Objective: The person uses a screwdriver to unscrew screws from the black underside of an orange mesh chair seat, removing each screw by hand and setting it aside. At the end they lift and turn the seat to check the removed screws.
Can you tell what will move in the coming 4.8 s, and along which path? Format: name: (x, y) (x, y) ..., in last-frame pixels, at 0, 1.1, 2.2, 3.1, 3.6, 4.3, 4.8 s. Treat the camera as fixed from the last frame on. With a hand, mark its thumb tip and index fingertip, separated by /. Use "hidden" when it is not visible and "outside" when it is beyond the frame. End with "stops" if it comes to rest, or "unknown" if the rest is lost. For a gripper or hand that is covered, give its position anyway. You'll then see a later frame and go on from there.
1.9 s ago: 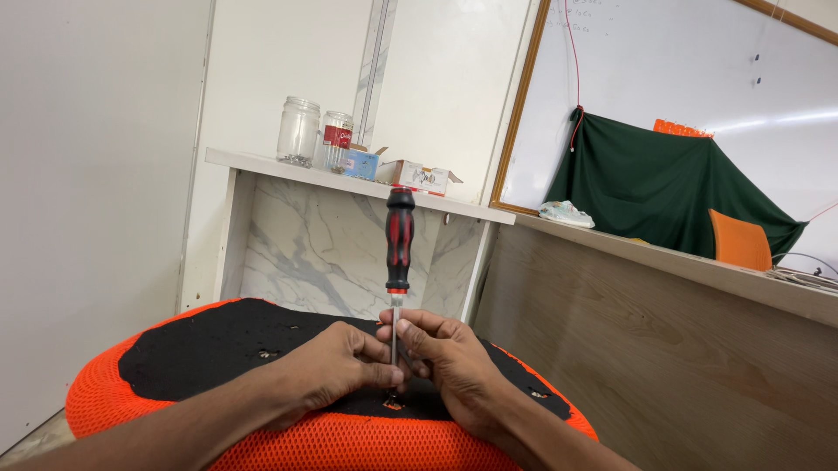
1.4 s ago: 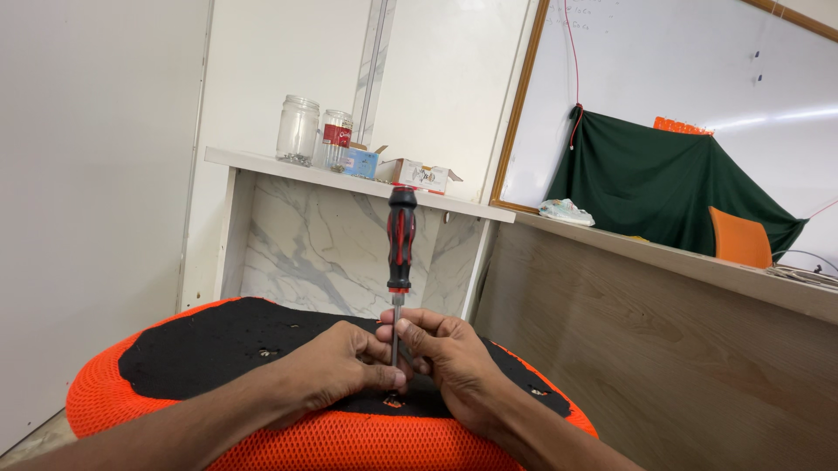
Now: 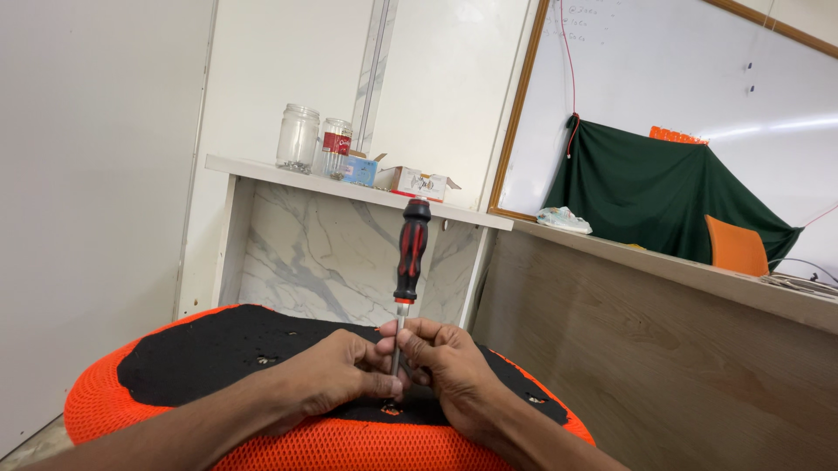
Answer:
right hand: (399, 333)/(385, 338) (392, 330)/(392, 342) (390, 337)/(396, 346) (388, 328)/(400, 338) (393, 323)/(379, 330) (392, 284)/(390, 303) (404, 283)/(389, 297)

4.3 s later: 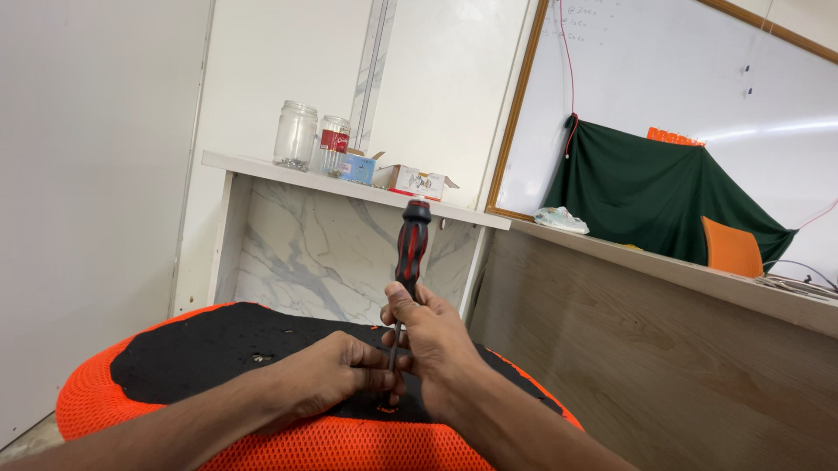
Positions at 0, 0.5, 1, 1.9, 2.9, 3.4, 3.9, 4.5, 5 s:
red and black screwdriver: (407, 277) (410, 275) (430, 277) (423, 351) (510, 308) (536, 368) (509, 330) (460, 299) (477, 296)
orange mesh chair seat with black underside: (305, 379) (305, 379) (305, 379) (292, 369) (303, 379) (303, 367) (340, 377) (325, 382) (325, 382)
left hand: (396, 380)/(400, 391) (396, 380)/(400, 394) (394, 351)/(399, 368) (346, 346)/(335, 366) (441, 394)/(419, 399) (417, 454)/(423, 402) (380, 452)/(407, 430) (427, 355)/(439, 375) (422, 399)/(417, 401)
right hand: (393, 283)/(390, 302) (405, 281)/(390, 296) (431, 273)/(415, 291) (416, 337)/(414, 364) (495, 312)/(500, 326) (510, 370)/(515, 393) (500, 312)/(500, 328) (449, 308)/(435, 329) (463, 299)/(457, 317)

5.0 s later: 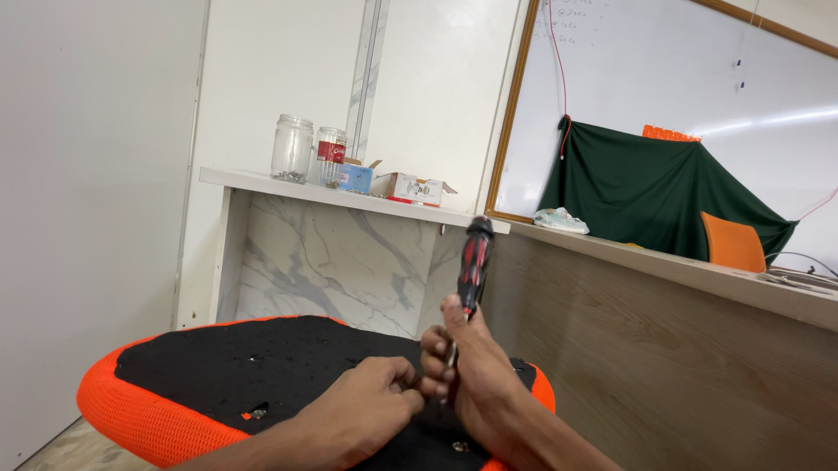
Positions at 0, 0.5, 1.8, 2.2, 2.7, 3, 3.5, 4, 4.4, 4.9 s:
red and black screwdriver: (467, 298) (447, 309) (473, 312) (470, 309) (480, 308) (485, 310) (492, 311) (474, 310) stops
left hand: (414, 405)/(409, 407) (472, 439)/(448, 449) (383, 347)/(392, 365) (400, 367)/(413, 389) (411, 377)/(420, 399) (438, 408)/(438, 415) (444, 409)/(441, 415) (463, 429)/(458, 429) (472, 436)/(458, 434) (467, 432)/(453, 421)
right hand: (452, 301)/(448, 320) (434, 320)/(430, 334) (493, 300)/(452, 318) (490, 300)/(450, 315) (504, 303)/(461, 318) (505, 297)/(469, 323) (514, 297)/(475, 326) (498, 292)/(449, 316) (493, 297)/(456, 319) (496, 293)/(452, 324)

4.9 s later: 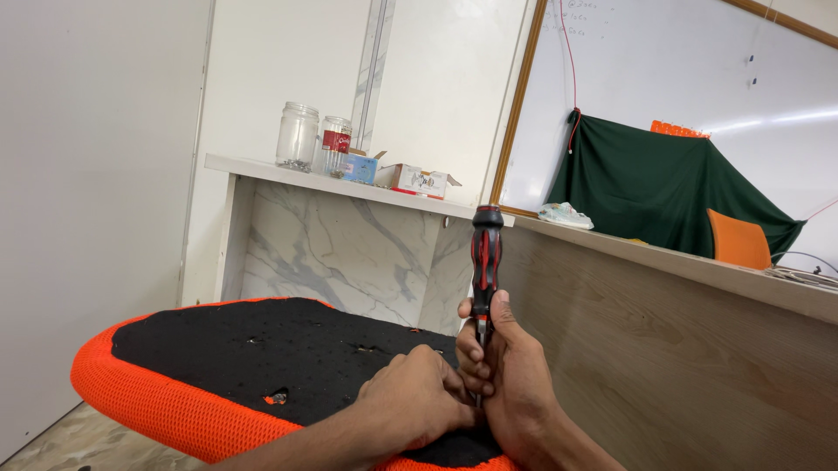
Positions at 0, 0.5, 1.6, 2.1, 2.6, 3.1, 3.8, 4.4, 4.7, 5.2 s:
red and black screwdriver: (482, 301) (495, 298) (495, 298) (488, 293) (500, 298) (499, 300) (493, 293) (481, 297) (490, 300) (519, 303)
left hand: (474, 422)/(459, 412) (473, 426)/(468, 423) (479, 426)/(462, 418) (491, 427)/(464, 416) (493, 416)/(485, 423) (497, 423)/(468, 425) (491, 434)/(465, 418) (493, 432)/(457, 415) (494, 437)/(457, 420) (488, 430)/(475, 422)
right hand: (505, 285)/(460, 315) (521, 300)/(474, 311) (479, 344)/(485, 357) (496, 295)/(479, 318) (518, 298)/(482, 311) (516, 287)/(480, 318) (507, 286)/(483, 320) (492, 301)/(476, 325) (510, 303)/(468, 318) (492, 345)/(482, 339)

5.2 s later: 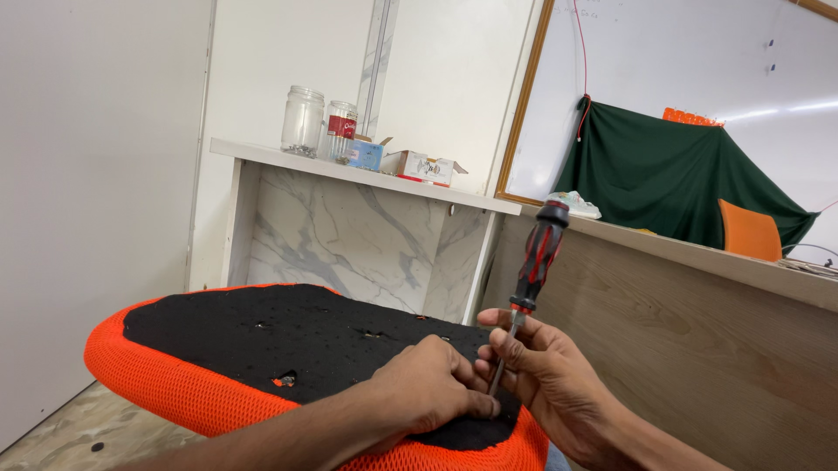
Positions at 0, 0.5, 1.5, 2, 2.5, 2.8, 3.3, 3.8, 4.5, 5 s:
red and black screwdriver: (526, 290) (502, 288) (507, 292) (499, 285) (497, 285) (498, 285) (490, 281) (504, 282) (500, 282) (492, 282)
right hand: (498, 332)/(488, 327) (500, 331)/(485, 338) (494, 337)/(488, 334) (487, 337)/(480, 345) (488, 343)/(476, 343) (496, 340)/(485, 340) (488, 342)/(479, 345) (491, 338)/(492, 340) (495, 342)/(478, 345) (488, 343)/(482, 349)

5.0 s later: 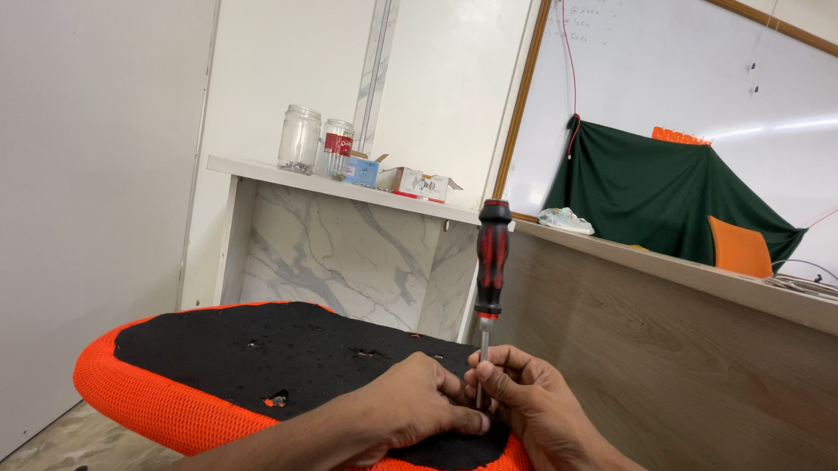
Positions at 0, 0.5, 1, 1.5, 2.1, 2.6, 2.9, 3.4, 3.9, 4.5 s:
red and black screwdriver: (488, 298) (494, 296) (490, 293) (492, 293) (499, 293) (501, 292) (496, 292) (495, 289) stops
left hand: (486, 433)/(475, 424) (494, 441)/(468, 425) (491, 428)/(475, 419) (488, 426)/(475, 417) (488, 431)/(478, 421) (489, 417)/(479, 419) stops

